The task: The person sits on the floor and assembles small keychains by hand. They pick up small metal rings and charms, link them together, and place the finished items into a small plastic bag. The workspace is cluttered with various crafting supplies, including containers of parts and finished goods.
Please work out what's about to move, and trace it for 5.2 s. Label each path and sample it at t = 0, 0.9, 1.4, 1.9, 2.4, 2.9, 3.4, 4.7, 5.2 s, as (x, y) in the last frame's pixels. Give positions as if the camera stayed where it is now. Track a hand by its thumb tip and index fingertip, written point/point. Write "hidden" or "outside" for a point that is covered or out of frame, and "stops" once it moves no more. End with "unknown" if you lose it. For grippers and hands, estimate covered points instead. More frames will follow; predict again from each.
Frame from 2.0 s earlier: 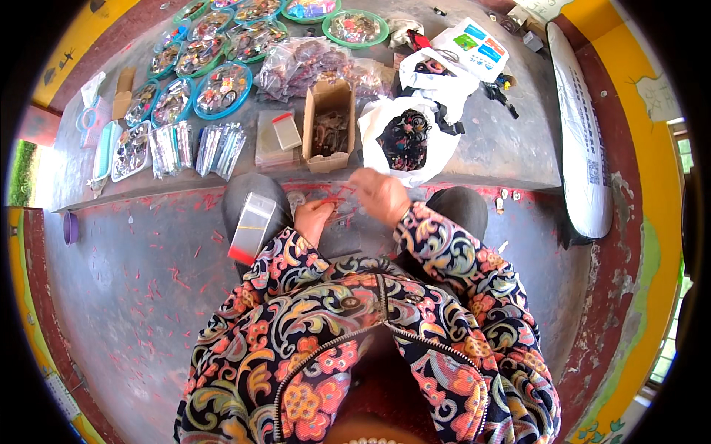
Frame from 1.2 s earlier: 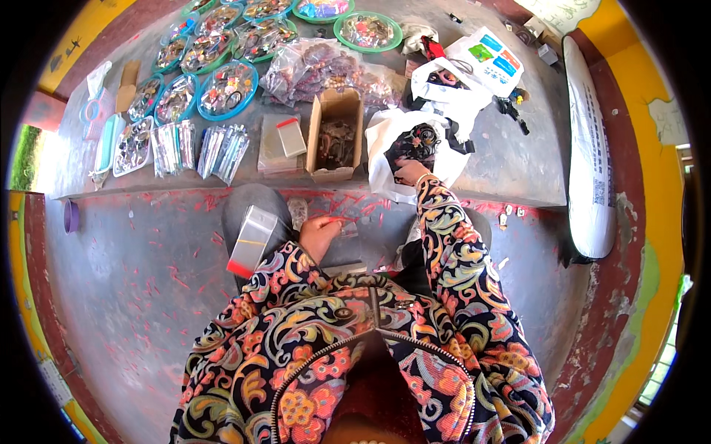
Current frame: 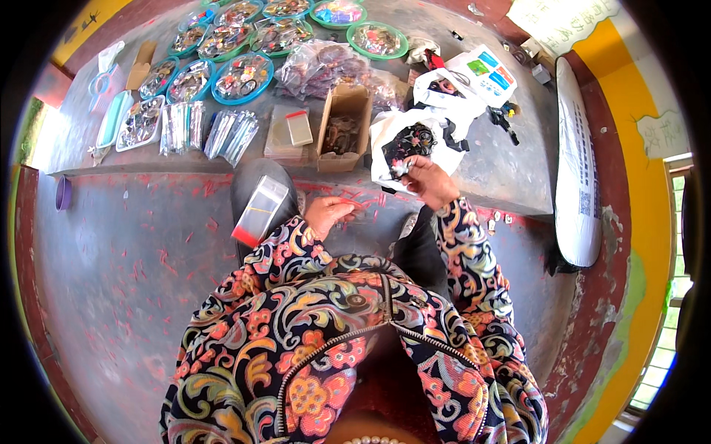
black elastic loop with charm: (400, 169) (370, 212) (370, 216) (373, 214) (368, 213) (367, 214) (368, 214) (357, 212) (355, 216)
right hand: (409, 168)/(405, 167) (372, 204)/(369, 204) (370, 209)/(366, 205) (373, 206)/(371, 204) (369, 210)/(368, 205) (368, 215)/(370, 208) (370, 207)/(370, 204) (363, 212)/(360, 208) (360, 219)/(356, 213)

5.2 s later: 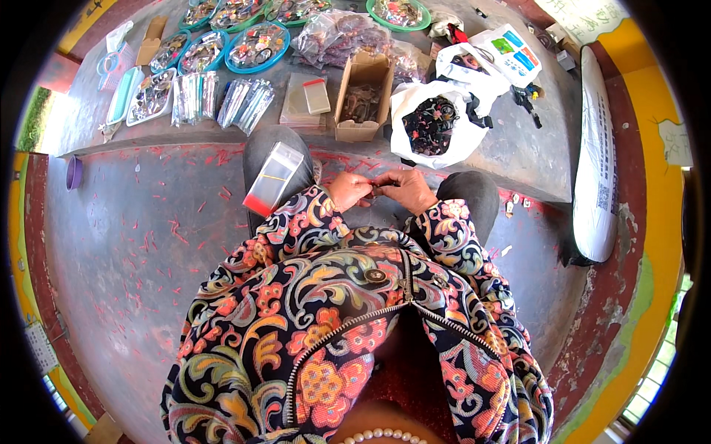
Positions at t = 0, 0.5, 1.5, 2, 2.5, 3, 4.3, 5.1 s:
black elastic loop with charm: (375, 188) (376, 188) (380, 172) (380, 176) (385, 173) (378, 165) (380, 180) (375, 183)
right hand: (381, 191)/(377, 184) (382, 193)/(377, 186) (391, 188)/(379, 178) (379, 197)/(373, 184) (383, 186)/(380, 179) (392, 178)/(388, 163) (389, 199)/(380, 195) (382, 203)/(371, 195)

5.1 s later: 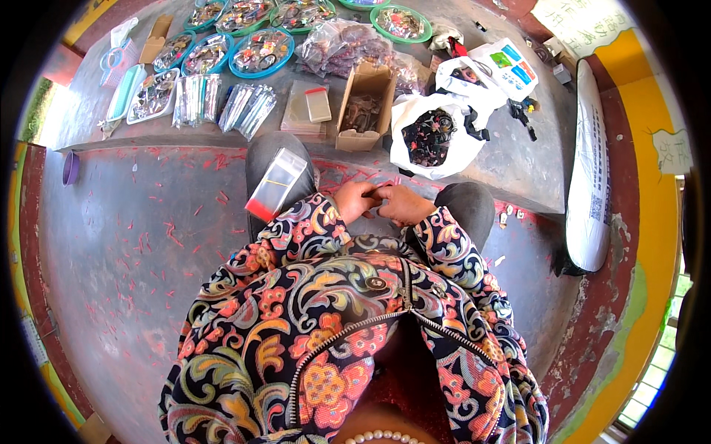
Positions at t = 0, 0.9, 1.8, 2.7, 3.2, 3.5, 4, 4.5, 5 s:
small clear plastic bag with red strip: (372, 196) (375, 184) (380, 189) (376, 185) (378, 185) (378, 184) (375, 181) (378, 180) (372, 177)
left hand: (379, 200)/(381, 196) (372, 178)/(381, 178) (380, 197)/(389, 183) (371, 179)/(379, 176) (374, 183)/(383, 179) (372, 181)/(381, 178) (369, 177)/(378, 176) (371, 179)/(380, 177) (364, 171)/(374, 172)
right hand: (381, 212)/(370, 204) (390, 178)/(391, 172) (389, 190)/(391, 183) (392, 188)/(379, 175) (389, 192)/(380, 181) (386, 193)/(376, 181) (385, 186)/(379, 177) (389, 188)/(385, 179) (384, 179)/(385, 168)

